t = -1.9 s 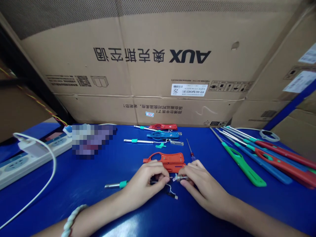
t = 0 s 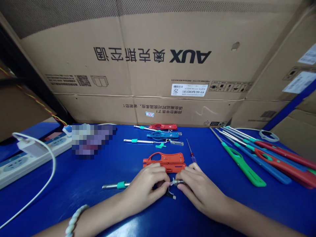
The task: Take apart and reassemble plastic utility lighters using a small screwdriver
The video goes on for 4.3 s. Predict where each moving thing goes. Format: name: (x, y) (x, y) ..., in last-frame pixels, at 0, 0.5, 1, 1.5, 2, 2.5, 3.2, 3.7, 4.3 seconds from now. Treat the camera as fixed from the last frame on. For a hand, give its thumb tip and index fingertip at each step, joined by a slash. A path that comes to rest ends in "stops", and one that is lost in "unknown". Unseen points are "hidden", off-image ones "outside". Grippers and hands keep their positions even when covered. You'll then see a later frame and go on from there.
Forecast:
red lighter casing base half: (170, 168) (170, 168) (170, 168) (170, 168) (170, 168) (169, 170) (166, 170) (166, 173) (168, 173)
metal nozzle tube with green collar and wired igniter: (121, 186) (121, 185) (121, 186) (120, 186) (120, 185) (130, 184) (142, 182) (137, 177) (144, 165)
small clear gas tank with valve: (180, 182) (180, 183) (179, 184) (177, 185) (177, 186) (179, 183) (179, 183) (182, 184) (184, 168)
left hand: (169, 182)/(167, 191) (169, 182)/(168, 191) (170, 183)/(168, 192) (169, 184)/(165, 194) (169, 184)/(166, 194) (157, 175)/(159, 176) (132, 180)/(142, 185) (140, 175)/(147, 180) (144, 163)/(152, 167)
right hand: (179, 184)/(179, 189) (179, 184)/(179, 189) (178, 184)/(179, 192) (177, 185)/(178, 193) (176, 185)/(178, 193) (179, 184)/(178, 189) (179, 183)/(177, 186) (180, 184)/(179, 188) (183, 170)/(180, 168)

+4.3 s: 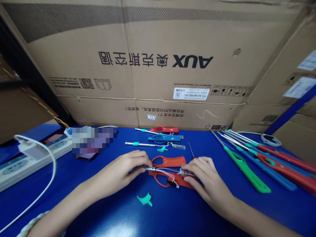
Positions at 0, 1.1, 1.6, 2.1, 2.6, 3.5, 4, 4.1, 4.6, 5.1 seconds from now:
red lighter casing base half: (170, 178) (170, 178) (170, 178) (170, 183) stops
metal nozzle tube with green collar and wired igniter: (147, 169) (147, 172) (147, 173) (153, 180) (123, 180) (117, 181) (118, 182) (118, 182) (118, 182) (128, 174)
small clear gas tank with valve: (188, 172) (183, 177) (181, 177) (180, 180) stops
left hand: (147, 167)/(154, 171) (144, 169)/(152, 174) (142, 171)/(148, 177) (139, 179)/(147, 186) (153, 180)/(150, 188) (151, 182)/(160, 185) (152, 184)/(160, 185) (151, 184)/(160, 184) (151, 183)/(162, 182) (158, 186)/(164, 180)
right hand: (187, 174)/(183, 173) (183, 176)/(180, 179) (183, 176)/(179, 179) (183, 177)/(182, 182) (185, 181)/(183, 184) (183, 185)/(172, 184) (182, 190)/(174, 183) (182, 190)/(174, 183) (182, 184)/(173, 182) (181, 187)/(174, 184)

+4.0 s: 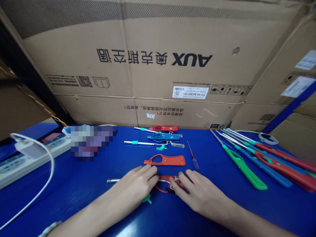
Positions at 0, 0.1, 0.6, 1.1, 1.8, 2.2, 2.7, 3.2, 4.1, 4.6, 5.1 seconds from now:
metal nozzle tube with green collar and wired igniter: (117, 180) (117, 181) (117, 181) (128, 173) (128, 173) (127, 181) (120, 182) (121, 181) (118, 185) (156, 183) (116, 188)
left hand: (151, 182)/(159, 183) (150, 182)/(159, 182) (150, 181)/(161, 180) (157, 184)/(163, 178) (150, 189)/(169, 180) (159, 191)/(170, 187) (159, 185)/(168, 179) (160, 185)/(167, 186) (160, 186)/(165, 187) (156, 186)/(165, 181) (137, 203)/(153, 204)
right hand: (181, 187)/(173, 181) (181, 188)/(173, 181) (181, 182)/(172, 180) (180, 185)/(173, 182) (183, 184)/(172, 182) (183, 186)/(175, 187) (181, 191)/(182, 195) (181, 184)/(182, 189) (180, 183)/(185, 190) stops

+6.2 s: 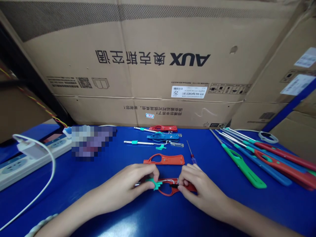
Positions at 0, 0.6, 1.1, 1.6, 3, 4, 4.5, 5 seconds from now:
metal nozzle tube with green collar and wired igniter: (139, 184) (139, 184) (139, 184) (139, 184) (139, 184) (126, 182) stops
green plastic trigger: (156, 184) (158, 206) (158, 202) (166, 184) (169, 183) stops
left hand: (156, 184)/(155, 186) (158, 214)/(154, 203) (157, 205)/(158, 205) (166, 184)/(167, 186) (164, 176)/(169, 181) (164, 178)/(167, 185) (169, 187)/(169, 184) (167, 184)/(166, 187)

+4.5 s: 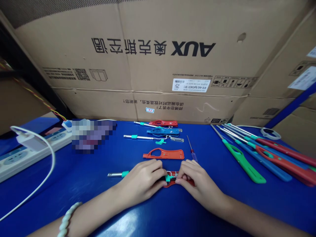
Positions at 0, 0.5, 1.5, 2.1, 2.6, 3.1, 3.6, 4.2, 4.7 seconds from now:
red lighter casing base half: (171, 177) (172, 177) (170, 173) (169, 166) (168, 165) (170, 169) (170, 170) (171, 169) (173, 171)
metal nozzle tube with green collar and wired igniter: (125, 174) (125, 174) (128, 163) (127, 162) (127, 162) (128, 163) (129, 163) (128, 164) (130, 162)
small clear gas tank with valve: hidden hidden hidden hidden hidden hidden hidden (178, 166) (184, 170)
green plastic trigger: (168, 178) (168, 178) (167, 172) (164, 166) (165, 166) (167, 170) stops
left hand: (168, 181)/(168, 178) (165, 178)/(165, 180) (164, 175)/(164, 174) (160, 171)/(164, 168) (160, 170)/(165, 168) (161, 175)/(169, 169) (160, 176)/(168, 169) (160, 179)/(167, 169) (159, 180)/(172, 170)
right hand: (177, 177)/(181, 184) (177, 176)/(181, 186) (179, 181)/(174, 181) (180, 174)/(171, 169) (179, 174)/(170, 168) (174, 177)/(167, 166) (172, 180)/(168, 166) (180, 169)/(170, 160) (183, 155)/(176, 147)

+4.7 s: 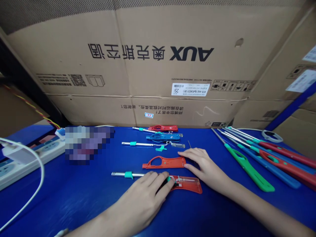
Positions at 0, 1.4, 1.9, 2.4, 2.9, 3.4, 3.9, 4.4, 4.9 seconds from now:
red lighter casing half with green switch: (167, 163) (168, 163) (176, 150) (176, 161) (177, 166) (175, 172) (176, 175) stops
metal nozzle tube with green collar and wired igniter: (128, 174) (128, 173) (127, 172) (116, 172) stops
small clear gas tank with valve: (188, 180) (187, 177) (185, 174) (186, 175) (186, 175) hidden hidden hidden hidden
left hand: (161, 193)/(175, 181) (160, 193)/(176, 179) (160, 193)/(175, 178) (151, 168)/(160, 154) (155, 170)/(167, 159) (156, 172)/(165, 163) (156, 173)/(164, 163) (157, 173)/(165, 166) (156, 175)/(163, 168)
right hand: (186, 162)/(178, 155) (186, 159)/(184, 161) (195, 153)/(193, 154) (197, 161)/(193, 161) (198, 165)/(192, 159) (190, 176)/(184, 169) (192, 181)/(185, 173) (191, 184)/(184, 176) (190, 184)/(184, 175)

